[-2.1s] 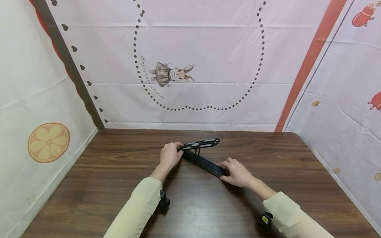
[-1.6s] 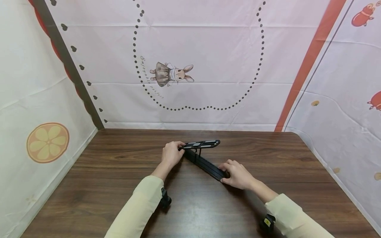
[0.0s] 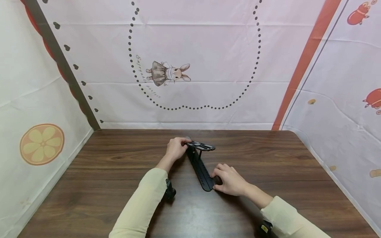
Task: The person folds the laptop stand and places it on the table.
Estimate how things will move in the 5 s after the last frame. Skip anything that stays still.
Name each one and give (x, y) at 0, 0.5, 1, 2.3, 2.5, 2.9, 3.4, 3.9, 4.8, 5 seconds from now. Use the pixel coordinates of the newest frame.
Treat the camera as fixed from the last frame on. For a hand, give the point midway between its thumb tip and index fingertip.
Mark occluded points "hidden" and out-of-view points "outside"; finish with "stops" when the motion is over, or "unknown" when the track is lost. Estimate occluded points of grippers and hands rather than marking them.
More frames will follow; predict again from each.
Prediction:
left hand: (187, 143) (190, 142) (191, 142) (189, 142) (190, 142) (191, 141) (191, 141) (189, 144) (189, 151) (190, 152)
right hand: (210, 184) (207, 184) (201, 183) (199, 184) (198, 184) (198, 183) (199, 182) (203, 171) (204, 154) (202, 155)

